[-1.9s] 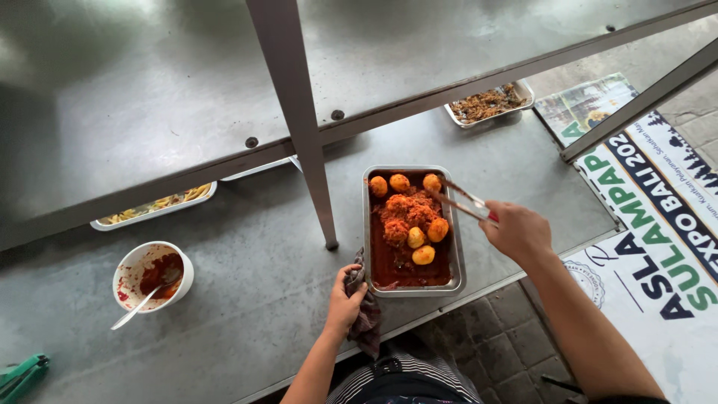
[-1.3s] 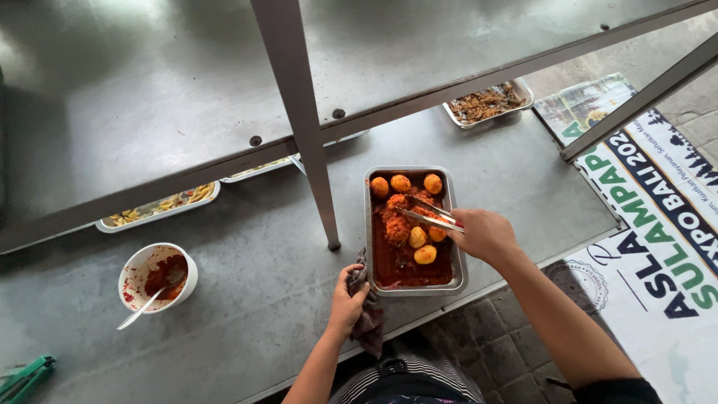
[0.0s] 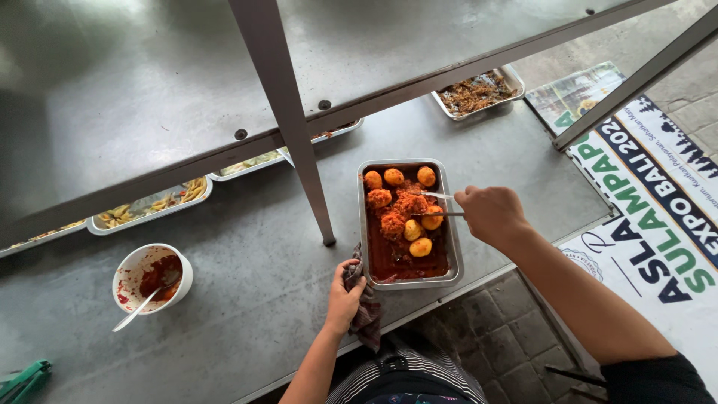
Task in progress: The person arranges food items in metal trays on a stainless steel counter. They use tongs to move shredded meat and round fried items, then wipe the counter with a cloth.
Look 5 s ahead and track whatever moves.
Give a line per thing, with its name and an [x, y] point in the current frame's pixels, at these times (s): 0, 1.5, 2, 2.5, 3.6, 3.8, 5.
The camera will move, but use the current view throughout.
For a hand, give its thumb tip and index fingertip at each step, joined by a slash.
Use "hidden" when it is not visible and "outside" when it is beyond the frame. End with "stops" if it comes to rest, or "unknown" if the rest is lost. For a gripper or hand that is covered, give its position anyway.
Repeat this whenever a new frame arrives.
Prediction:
metal tongs with red handle: [440, 204] [468, 215] [459, 211] [454, 208] [405, 228] [428, 233] [430, 223]
round orange fried egg: [432, 218] [429, 217] [425, 207] [419, 194] stops
right hand: [472, 214]/[470, 206] [500, 226]/[499, 213] [482, 222]/[484, 212] [469, 228]/[478, 219] [435, 241]/[435, 234] [448, 249]/[458, 239] [459, 235]/[459, 225]

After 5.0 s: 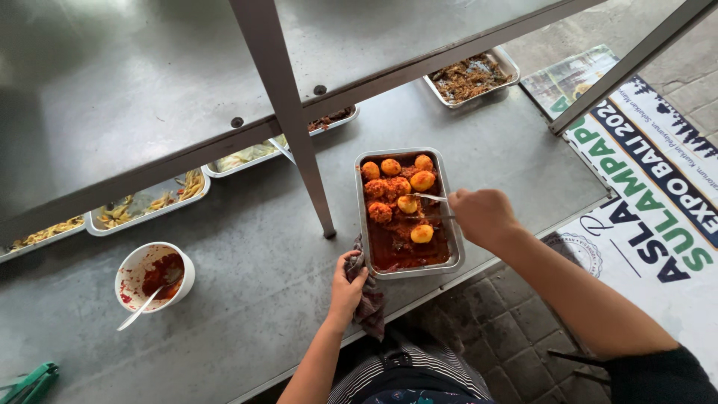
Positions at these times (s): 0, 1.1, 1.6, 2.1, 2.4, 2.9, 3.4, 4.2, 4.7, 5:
metal tongs with red handle: [434, 208] [459, 203] [442, 211] [417, 217] [412, 214] [442, 196] [433, 188] [431, 165] [422, 159] [426, 159]
round yellow fried egg: [422, 233] [427, 197] [429, 203] stops
right hand: [464, 218]/[463, 208] [480, 218]/[486, 207] [461, 226]/[468, 217] [445, 234]/[448, 216] [433, 231]/[435, 213] [461, 209]/[465, 195] [463, 196]/[459, 188] [452, 182]/[454, 172] [448, 168]/[446, 160] [452, 160]/[449, 151]

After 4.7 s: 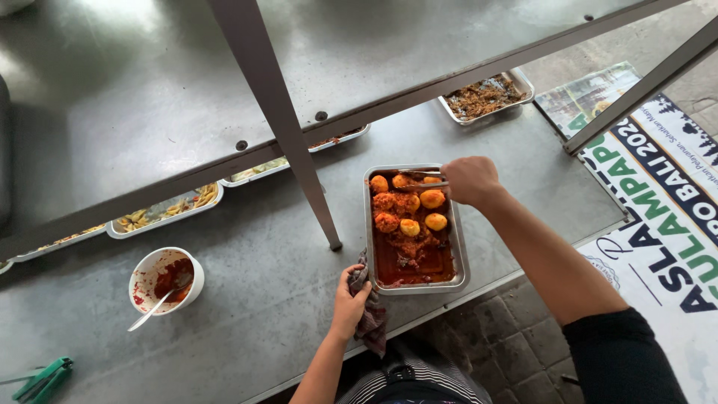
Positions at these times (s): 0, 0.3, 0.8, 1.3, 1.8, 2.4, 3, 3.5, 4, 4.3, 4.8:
metal tongs with red handle: [427, 177] [431, 177] [444, 179] [413, 183] [402, 178] [390, 172] [419, 223] [409, 220] [444, 237] [438, 230] [466, 228]
right hand: [454, 188]/[452, 180] [458, 180]/[455, 170] [472, 185]/[470, 177] [433, 197]/[438, 188] [419, 192]/[427, 188] [425, 184]/[420, 176] [449, 237]/[452, 226] [444, 229]/[437, 220] [465, 252]/[467, 234] [471, 241]/[466, 231] [493, 242]/[492, 229]

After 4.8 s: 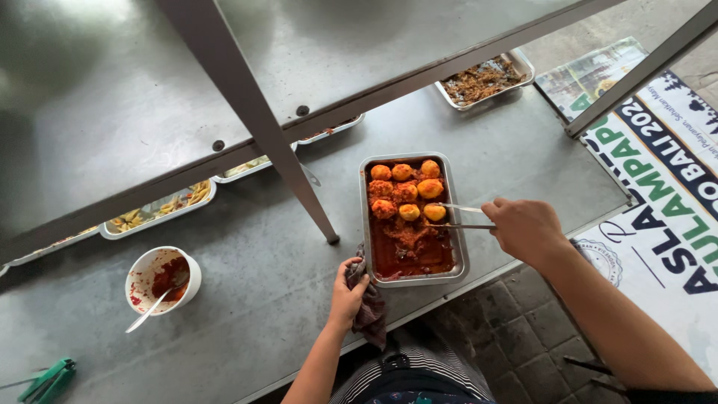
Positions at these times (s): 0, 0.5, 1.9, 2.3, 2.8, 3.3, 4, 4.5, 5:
metal tongs with red handle: [466, 217] [468, 211] [382, 264] [389, 259] [397, 254] [394, 244] [399, 209] [395, 190] [393, 178]
dark checked cloth: [369, 305] [368, 305] [363, 317] [406, 299] [409, 279] [411, 274] [414, 241] [414, 227] [412, 213]
metal tray of eggs in red sauce: [413, 219] [413, 219] [413, 219] [413, 219] [419, 213] [416, 179] [424, 149] [424, 141] [428, 130]
left hand: [367, 276]/[360, 262] [366, 277]/[359, 262] [365, 303]/[343, 271] [407, 272]/[389, 250] [412, 255]/[388, 239] [411, 244]/[384, 231] [413, 207]/[392, 197] [409, 187]/[389, 180] [402, 171]/[384, 165]
right hand: [494, 230]/[493, 216] [498, 224]/[498, 212] [400, 306]/[406, 281] [423, 282]/[424, 262] [466, 256]/[464, 258] [466, 215]/[463, 208] [464, 178]/[462, 171] [464, 153]/[462, 150] [447, 137]/[442, 143]

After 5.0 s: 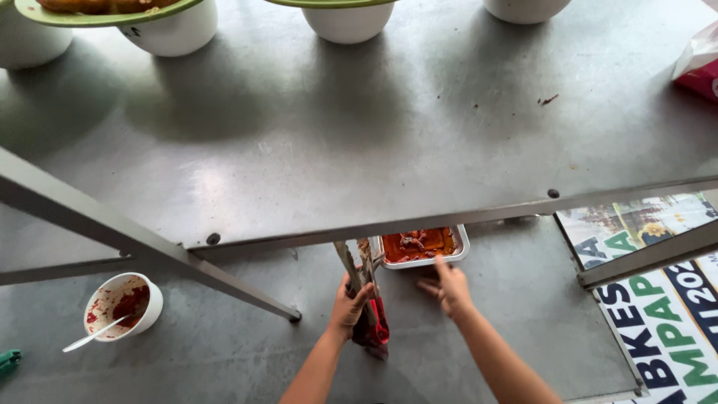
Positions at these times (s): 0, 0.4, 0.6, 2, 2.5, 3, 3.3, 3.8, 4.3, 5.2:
metal tongs with red handle: [363, 286] [364, 292] [364, 296] [357, 312] [347, 318] [336, 334] [332, 333] [333, 342] [326, 375] [342, 373]
dark checked cloth: [369, 331] [371, 336] [370, 339] [368, 361] [364, 367] [352, 374] [348, 374] [349, 385] outside outside
metal tray of eggs in red sauce: [422, 244] [419, 237] hidden [408, 204] stops
metal tray of dark brown meat: hidden hidden hidden hidden hidden hidden hidden [339, 226] [355, 258] [472, 334]
metal tray of light brown shredded meat: [502, 209] [502, 209] [502, 209] [508, 207] [507, 205] [496, 195] stops
left hand: [372, 284]/[363, 267] [371, 292]/[362, 275] [374, 298]/[365, 279] [365, 315]/[358, 298] [357, 320]/[349, 303] [343, 335]/[334, 316] [340, 336]/[330, 316] [344, 348]/[335, 324] [332, 395]/[330, 349] [349, 391]/[349, 354]
right hand: [443, 255]/[439, 257] [423, 235]/[416, 235] [416, 216]/[412, 217] [476, 215]/[480, 215] [464, 208]/[470, 211] [350, 205]/[349, 202] [348, 201]/[351, 195] [355, 240]/[357, 235] [393, 302]/[388, 307] outside

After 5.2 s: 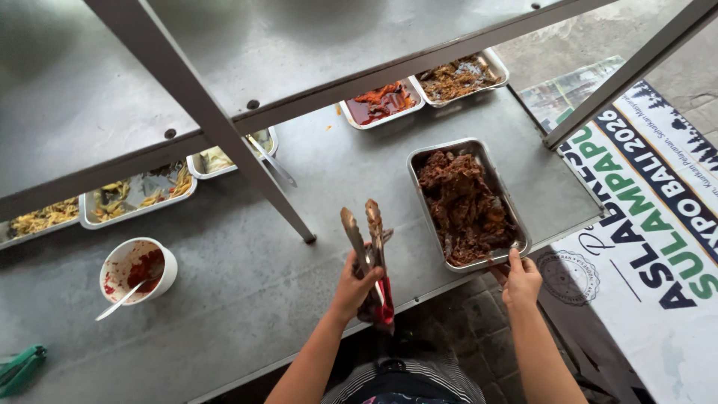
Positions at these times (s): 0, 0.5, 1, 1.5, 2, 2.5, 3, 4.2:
metal tongs with red handle: [369, 260] [374, 241] [342, 254] [325, 275] [319, 255] [324, 251] [314, 280] [259, 344]
dark checked cloth: [375, 305] [382, 290] [369, 262] [349, 195] [318, 157] [323, 151] [320, 196] [368, 240]
left hand: [381, 269]/[370, 246] [389, 250]/[373, 226] [357, 252]/[352, 242] [337, 272]/[339, 270] [328, 257]/[341, 256] [339, 254]/[349, 254] [321, 281]/[332, 273] [265, 340]/[278, 334]
right hand: [516, 250]/[515, 254] [386, 273]/[392, 246] [382, 256]/[383, 231] [339, 193]/[348, 171] [303, 142]/[325, 114] [317, 130]/[304, 129] [315, 187]/[299, 188] [366, 251]/[352, 231]

